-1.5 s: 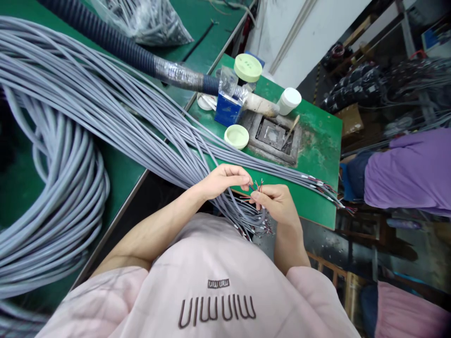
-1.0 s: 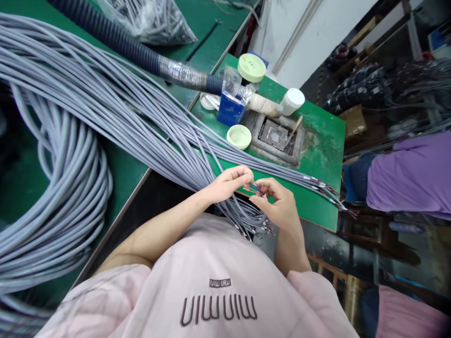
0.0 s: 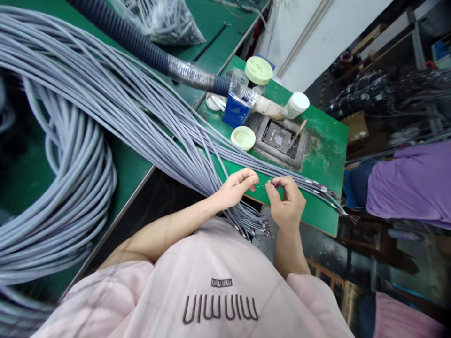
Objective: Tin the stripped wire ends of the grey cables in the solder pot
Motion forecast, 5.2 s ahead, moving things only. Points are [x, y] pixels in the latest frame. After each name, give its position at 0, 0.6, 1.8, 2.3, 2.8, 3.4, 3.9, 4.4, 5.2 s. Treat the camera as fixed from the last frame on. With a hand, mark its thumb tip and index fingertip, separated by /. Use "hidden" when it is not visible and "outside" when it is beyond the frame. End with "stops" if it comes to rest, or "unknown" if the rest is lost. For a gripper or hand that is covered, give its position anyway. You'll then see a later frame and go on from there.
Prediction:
grey cable with stripped wire ends: [273, 192] [269, 204] [263, 181] [260, 179] [271, 177] [273, 175] [267, 190] [261, 199] [244, 199]
left hand: [261, 176]/[254, 184] [264, 188]/[259, 184] [238, 175]/[238, 175] [238, 174]/[236, 174] [237, 174]/[237, 174] [237, 174]/[237, 174] [237, 174]/[237, 174] [268, 188]/[267, 190] [244, 182]/[251, 193]
right hand: [268, 185]/[267, 188] [266, 182]/[265, 188] [249, 137]/[252, 140] [246, 137]/[248, 139] [276, 137]/[279, 142] [279, 139]/[281, 142] [279, 147]/[281, 158] [264, 160]/[251, 157] [243, 207]/[252, 222]

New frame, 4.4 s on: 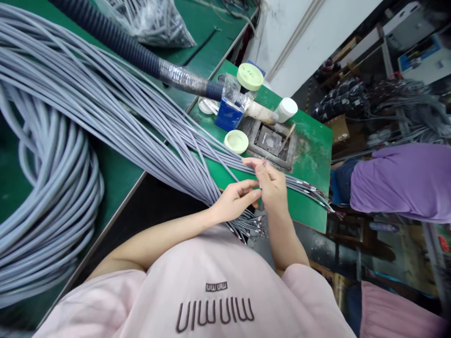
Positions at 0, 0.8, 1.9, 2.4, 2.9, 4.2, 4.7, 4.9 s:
grey cable with stripped wire ends: [256, 202] [239, 203] [282, 220] [275, 219] hidden hidden hidden hidden
grey cable with stripped wire ends: hidden hidden hidden [265, 173] [273, 202] [233, 203] [242, 200] [243, 199]
left hand: [263, 191]/[262, 193] [240, 186]/[247, 196] [254, 201]/[256, 196] [261, 170]/[259, 168] [250, 198]/[248, 195] [237, 181]/[233, 182] stops
right hand: [258, 164]/[245, 162] [240, 211]/[248, 225] [278, 223]/[265, 228] [244, 231]/[239, 231] [303, 203]/[290, 192] [228, 208]/[220, 218] [235, 204]/[239, 185] [237, 200]/[232, 186]

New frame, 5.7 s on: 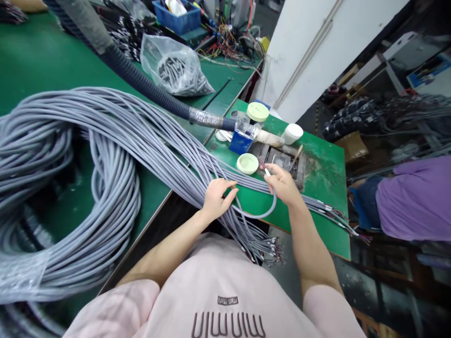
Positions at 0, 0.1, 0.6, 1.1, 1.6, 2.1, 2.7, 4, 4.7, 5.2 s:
grey cable with stripped wire ends: [259, 216] [260, 211] [255, 204] [261, 200] [261, 192] [262, 192] [265, 203] [251, 237] [253, 237] [257, 236]
left hand: [237, 191]/[239, 186] [236, 192]/[238, 188] [235, 192]/[237, 191] [236, 194]/[237, 190] [236, 194]/[239, 190] [236, 194]/[239, 190] [236, 194]/[239, 191] [259, 214]/[258, 207] [264, 222]/[260, 218] [268, 224]/[266, 218]
right hand: [265, 177]/[259, 168] [264, 171]/[258, 163] [254, 166]/[251, 161] [270, 162]/[265, 154] [278, 165]/[275, 159] [279, 165]/[277, 159] [280, 172]/[278, 164] [250, 222]/[256, 197] [284, 197]/[280, 202] [258, 207]/[253, 209]

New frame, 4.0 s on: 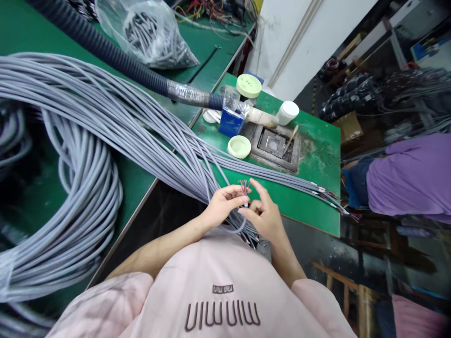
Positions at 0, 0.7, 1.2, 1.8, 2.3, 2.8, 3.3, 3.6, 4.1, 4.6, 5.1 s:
left hand: [250, 199]/[249, 192] [256, 206]/[252, 203] [259, 208]/[258, 203] [255, 200]/[253, 191] [253, 197]/[251, 188] stops
right hand: [241, 208]/[248, 182] [277, 181]/[273, 186] [249, 192]/[245, 194] [258, 188]/[258, 191] [257, 191]/[251, 193] [248, 184]/[249, 187] [265, 179]/[264, 183] [252, 184]/[254, 188] [255, 183]/[254, 190] [270, 176]/[269, 184] [251, 182]/[252, 188]

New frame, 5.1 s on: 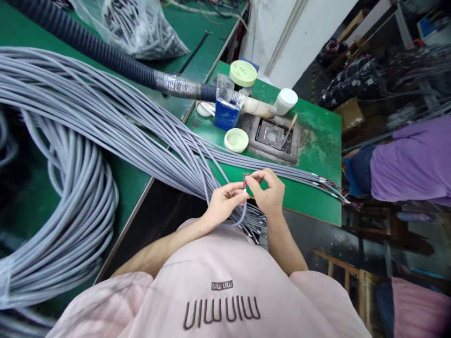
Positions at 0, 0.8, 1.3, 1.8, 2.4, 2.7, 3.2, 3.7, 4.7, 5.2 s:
grey cable with stripped wire ends: [245, 210] [245, 211] [243, 211] [240, 210] [250, 190] [242, 132] [224, 120] [222, 124] [251, 102] [251, 103]
left hand: [250, 195]/[248, 186] [253, 197]/[250, 187] [245, 194]/[245, 182] [244, 187]/[244, 181] [215, 172]/[214, 162] [203, 170]/[205, 167] [220, 170]/[222, 165] stops
right hand: [249, 177]/[250, 183] [259, 171]/[258, 178] [255, 183]/[247, 181] [254, 190]/[242, 187] [264, 162]/[261, 154] [263, 119]/[259, 126] [243, 108]/[243, 120] [238, 112]/[239, 122] [293, 104]/[289, 120] [288, 105]/[284, 119]

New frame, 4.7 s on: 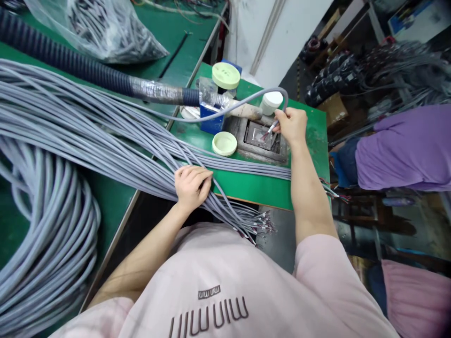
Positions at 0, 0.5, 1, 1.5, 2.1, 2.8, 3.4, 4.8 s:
grey cable with stripped wire ends: [236, 105] [237, 106] [243, 110] [227, 237] [220, 242] [220, 242] [222, 240] hidden
left hand: [210, 177]/[213, 175] [210, 178]/[214, 174] [207, 178]/[209, 177] [225, 199]/[227, 212] [228, 192]/[228, 205] [227, 194]/[224, 211] [230, 196]/[225, 213] [261, 188]/[257, 187]
right hand: [277, 105]/[275, 121] [274, 106]/[271, 120] [282, 114]/[276, 126] [238, 217]/[228, 217] [229, 226]/[222, 222] [229, 226]/[221, 224] [232, 225]/[223, 225] [272, 207]/[261, 202]

